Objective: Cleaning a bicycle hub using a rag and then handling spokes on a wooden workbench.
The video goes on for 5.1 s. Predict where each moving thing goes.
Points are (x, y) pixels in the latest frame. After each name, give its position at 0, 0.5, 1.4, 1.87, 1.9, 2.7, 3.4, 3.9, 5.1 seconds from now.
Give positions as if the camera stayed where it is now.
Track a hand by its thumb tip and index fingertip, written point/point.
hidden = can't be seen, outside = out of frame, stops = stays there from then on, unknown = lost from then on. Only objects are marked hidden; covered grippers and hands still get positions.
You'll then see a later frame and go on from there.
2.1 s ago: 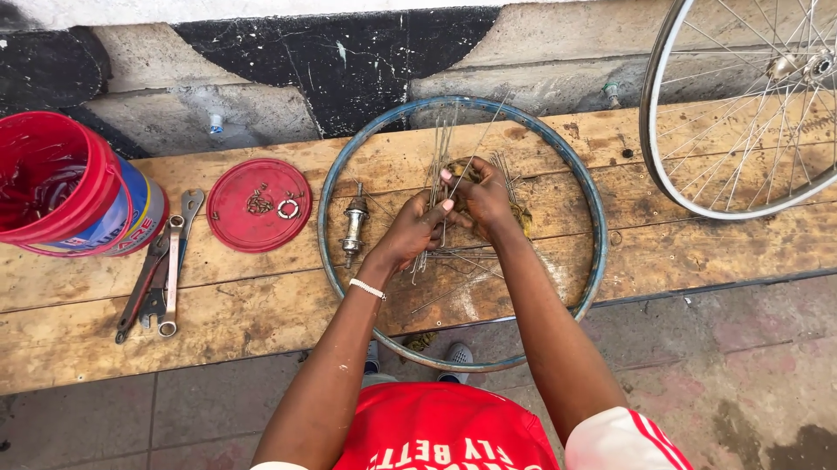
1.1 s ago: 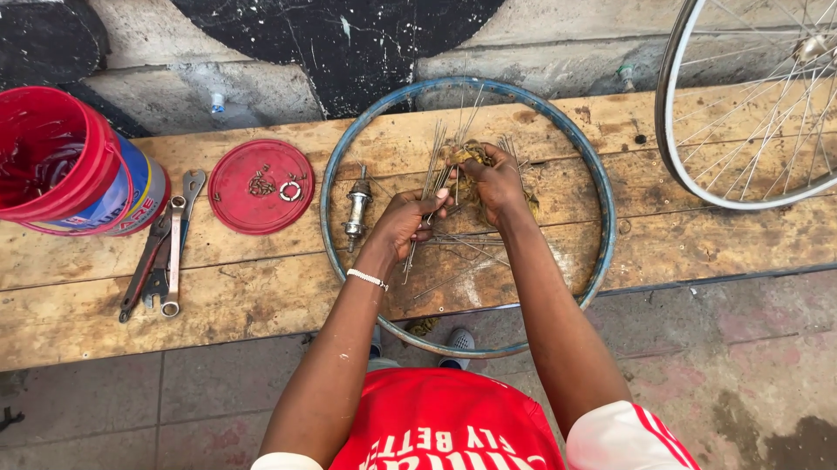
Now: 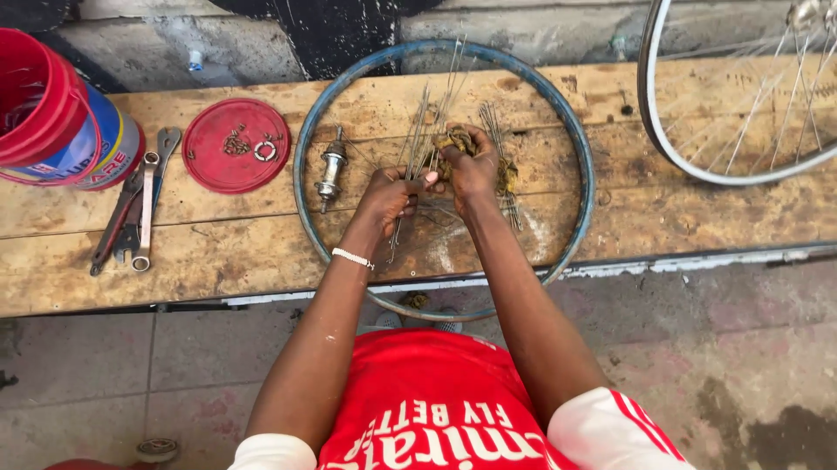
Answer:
bundle of metal spokes: (411, 167) (394, 171) (404, 164) (381, 163) (381, 163) (377, 189) (368, 175) (397, 169) (364, 112)
dirty yellow-brown rag: (479, 154) (483, 165) (477, 161) (451, 154) (452, 154) (465, 134) (442, 173) (442, 163) (463, 162)
left hand: (435, 179)/(435, 176) (417, 179)/(416, 175) (428, 170)/(427, 171) (409, 160)/(406, 166) (407, 158)/(404, 165) (405, 197)/(405, 196) (394, 164)/(398, 166) (419, 165)/(423, 169) (372, 110)/(391, 111)
right hand: (451, 149)/(460, 128) (460, 141)/(442, 146) (423, 145)/(424, 146) (434, 120)/(415, 129) (433, 125)/(412, 132) (488, 116)/(479, 112) (428, 129)/(418, 144) (418, 126)/(423, 137) (484, 120)/(466, 132)

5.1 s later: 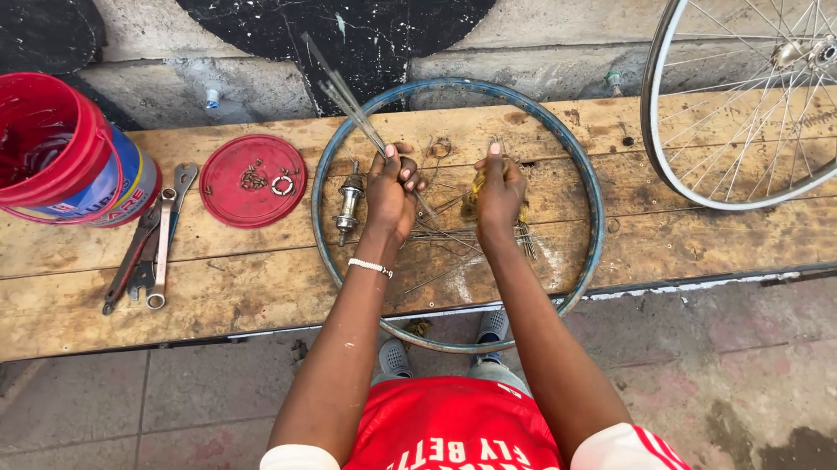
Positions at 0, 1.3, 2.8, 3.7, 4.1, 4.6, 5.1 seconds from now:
bundle of metal spokes: (382, 150) (391, 160) (402, 160) (388, 173) (394, 183) (420, 186) (428, 189)
dirty yellow-brown rag: (479, 198) (506, 202) (506, 202) (492, 217) (485, 218) stops
left hand: (389, 148)/(408, 149) (387, 138)/(400, 148) (408, 150)/(417, 178) (419, 192)/(411, 192) (408, 208)/(407, 206) (434, 205)/(432, 205) (439, 212)/(436, 212)
right hand: (498, 159)/(480, 170) (429, 213)/(419, 214) (483, 170)/(464, 181) (459, 199)/(469, 206) (458, 192)/(473, 197) (473, 183)/(466, 195) (466, 177)/(465, 191)

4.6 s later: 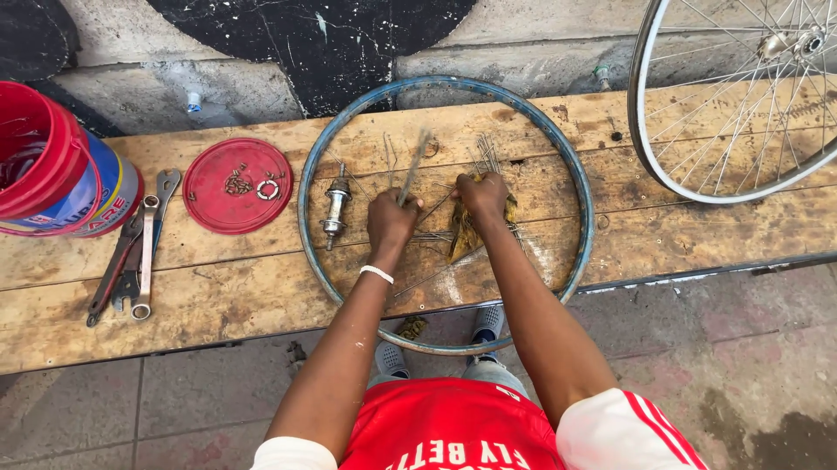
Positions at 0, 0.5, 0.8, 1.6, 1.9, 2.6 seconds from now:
bundle of metal spokes: (407, 187) (415, 189) (398, 185) (408, 175) (404, 170) (417, 182)
dirty yellow-brown rag: (471, 219) (471, 219) (470, 201) (472, 194) (454, 186) (459, 180)
left hand: (422, 206)/(419, 206) (426, 213)/(423, 213) (407, 199)/(405, 203) (434, 181)/(435, 180) (432, 179)/(428, 177) (434, 205)/(433, 204)
right hand: (460, 182)/(454, 194) (454, 176)/(454, 191) (484, 152)/(480, 153) (470, 168)/(486, 167) (442, 189)/(459, 171) (471, 143)/(469, 150)

